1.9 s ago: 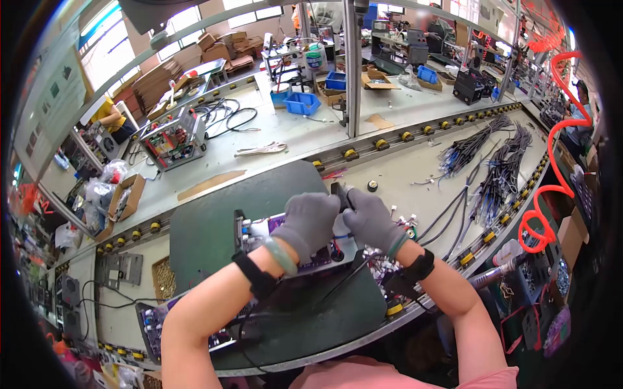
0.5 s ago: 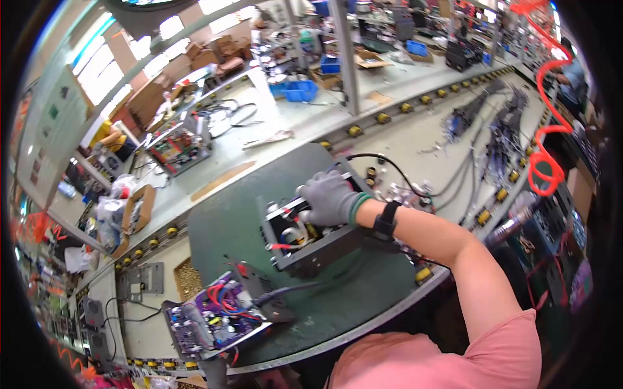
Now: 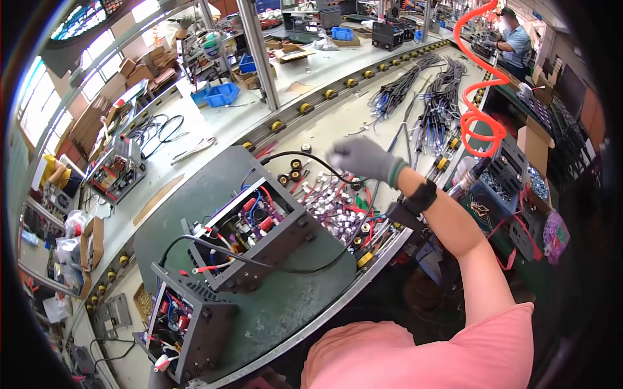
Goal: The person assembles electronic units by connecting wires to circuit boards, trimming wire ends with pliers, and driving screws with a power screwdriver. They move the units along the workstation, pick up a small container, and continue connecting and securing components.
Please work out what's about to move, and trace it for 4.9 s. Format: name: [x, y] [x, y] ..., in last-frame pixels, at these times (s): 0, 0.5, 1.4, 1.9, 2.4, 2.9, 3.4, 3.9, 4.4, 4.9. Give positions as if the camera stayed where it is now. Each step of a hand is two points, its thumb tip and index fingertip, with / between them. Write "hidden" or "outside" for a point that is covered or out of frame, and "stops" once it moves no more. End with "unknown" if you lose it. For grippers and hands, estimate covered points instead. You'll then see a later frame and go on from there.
open gray electronic unit: [249, 233] [249, 233] [252, 231] [255, 231] [254, 236] [248, 232] [259, 218] stops
open gray electronic unit: [190, 329] [190, 315] [179, 325] [179, 325] [179, 325] [179, 325] [186, 327] [190, 312] [184, 331] [184, 331]
red and green cutting pliers: [362, 206] [353, 235] [334, 289] [320, 294] [232, 225] [228, 231] [169, 328] [173, 338] [154, 343] [159, 347]
left hand: [166, 358]/[173, 356] [179, 341]/[162, 322] [202, 241]/[199, 236] [199, 243]/[197, 240] [198, 243]/[196, 244] [161, 271]/[158, 265] [163, 354]/[162, 351] [169, 359]/[165, 351] [157, 358]/[156, 355] [155, 356]/[155, 354]
right hand: [331, 159]/[333, 158] [343, 194]/[341, 189] [365, 298]/[343, 280] [343, 303]/[324, 283] [249, 225]/[228, 208] [254, 228]/[237, 217] [191, 317]/[159, 310] [191, 330]/[166, 323] [166, 326]/[149, 324] [177, 336]/[168, 331]

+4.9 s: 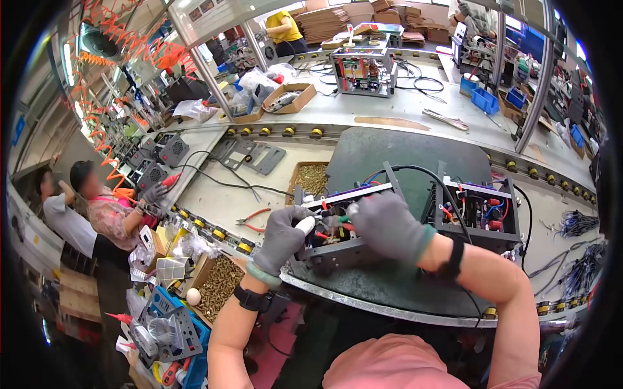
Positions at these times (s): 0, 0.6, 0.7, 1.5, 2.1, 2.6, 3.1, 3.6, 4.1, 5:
red and green cutting pliers: [346, 222] [441, 284] [448, 277] [462, 274] stops
pneumatic screwdriver: [557, 324] [557, 324] [557, 324] [557, 324] [557, 324] [557, 324] [557, 324] [557, 324] [557, 324] [505, 283]
left hand: [312, 221]/[313, 219] [244, 235]/[245, 231] [235, 234]/[233, 232] [212, 234]/[211, 233] [217, 232]/[223, 225] [244, 214]/[244, 222] [237, 223]/[228, 210] [234, 295]/[231, 284] [258, 245]/[260, 242] [197, 276]/[202, 270]
right hand: [366, 229]/[364, 219] [453, 285]/[456, 276] [458, 277]/[460, 268] [479, 276]/[480, 268] [490, 272]/[491, 264] stops

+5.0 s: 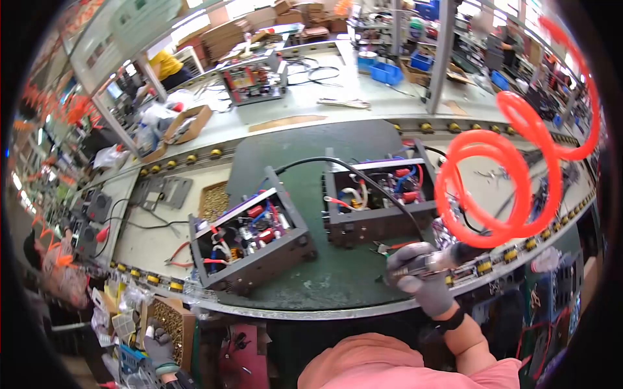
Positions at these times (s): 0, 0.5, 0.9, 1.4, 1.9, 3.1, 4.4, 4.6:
pneumatic screwdriver: [433, 263] [394, 253] [369, 262] [385, 255] [411, 240] [396, 227] [210, 169] [215, 167]
left hand: [145, 326]/[147, 318] [291, 296]/[306, 299] [268, 280]/[285, 275] [273, 271]/[294, 268] [181, 232]/[186, 241] [231, 253]/[225, 238] [229, 242]/[231, 237] [229, 241]/[229, 237]
right hand: [396, 283]/[401, 257] [346, 279]/[346, 257] [316, 294]/[313, 222] [312, 267]/[318, 223] [384, 247]/[393, 183] [355, 238]/[361, 193] [192, 200]/[192, 183] [192, 201]/[193, 183]

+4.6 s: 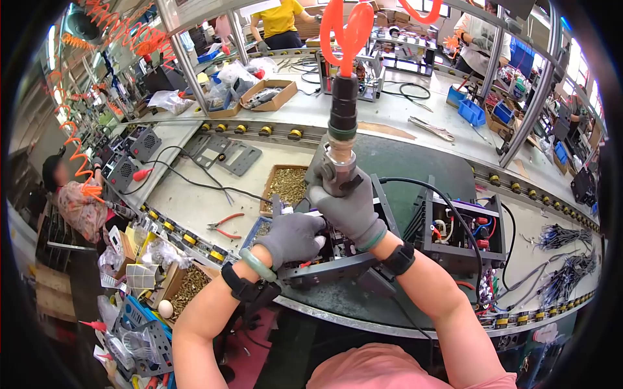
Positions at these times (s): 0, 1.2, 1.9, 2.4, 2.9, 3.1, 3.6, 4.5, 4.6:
pneumatic screwdriver: [339, 160] [486, 295] [483, 305] [491, 275] [490, 277] [490, 270] [460, 230] [351, 191] [376, 194]
left hand: [320, 237]/[317, 231] [372, 305]/[381, 296] [356, 303]/[374, 308] [302, 287]/[303, 281] [324, 248]/[310, 246] [316, 247]/[308, 244] [318, 257]/[314, 258] [325, 253]/[321, 240] [319, 233]/[322, 222]
right hand: [312, 190]/[316, 171] [451, 303]/[463, 259] [444, 329]/[455, 279] [489, 271]/[489, 236] [470, 280]/[477, 241] [470, 272]/[478, 236] [417, 238]/[438, 198] [320, 235]/[317, 216] [332, 228]/[332, 207]

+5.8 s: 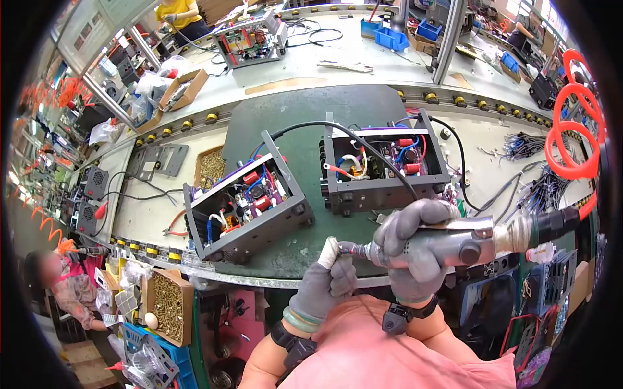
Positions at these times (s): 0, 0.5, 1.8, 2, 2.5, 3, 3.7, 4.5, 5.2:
pneumatic screwdriver: [462, 244] [501, 219] [473, 222] [481, 223] [524, 182] [465, 98] [387, 71] [507, 216] [498, 210]
left hand: [327, 243]/[348, 253] [356, 199]/[380, 206] [380, 142]/[376, 140] [375, 156]/[371, 147] [367, 163]/[354, 157] [372, 165]/[359, 158] [372, 162]/[360, 154] [366, 229]/[383, 231] [354, 227]/[367, 225]
right hand: [414, 257]/[426, 208] [494, 217]/[501, 172] [496, 195]/[494, 170] [488, 196]/[492, 180] [500, 175]/[508, 144] [429, 95]/[436, 85] [370, 97]/[374, 86] [480, 219]/[487, 170] [476, 216]/[479, 166]

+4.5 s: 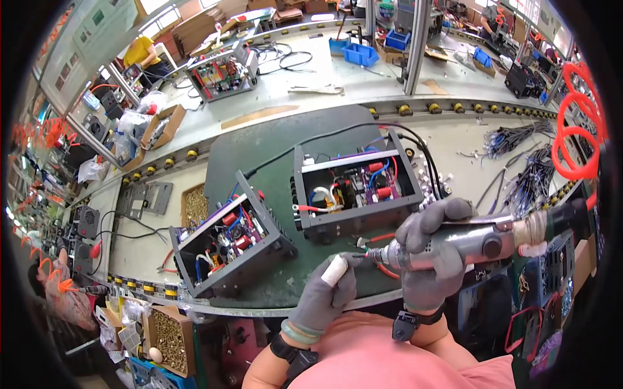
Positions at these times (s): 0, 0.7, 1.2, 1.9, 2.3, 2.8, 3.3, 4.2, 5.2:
pneumatic screwdriver: [472, 243] [460, 240] [487, 229] [478, 175] [442, 163] [369, 131] [405, 219] [351, 269] [338, 270]
left hand: [339, 261]/[358, 260] [325, 262]/[339, 258] [325, 200]/[321, 190] [344, 205]/[339, 206] [346, 205]/[341, 207] [347, 200]/[348, 196] [163, 256]/[162, 243] [146, 280]/[136, 271] [197, 268]/[197, 266]
right hand: [441, 250]/[449, 199] [435, 250]/[438, 197] [482, 225]/[481, 187] [438, 177]/[448, 145] [393, 170]/[403, 149] [337, 169]/[342, 147] [358, 242]/[359, 200] [312, 278]/[317, 254] [300, 284]/[299, 277]

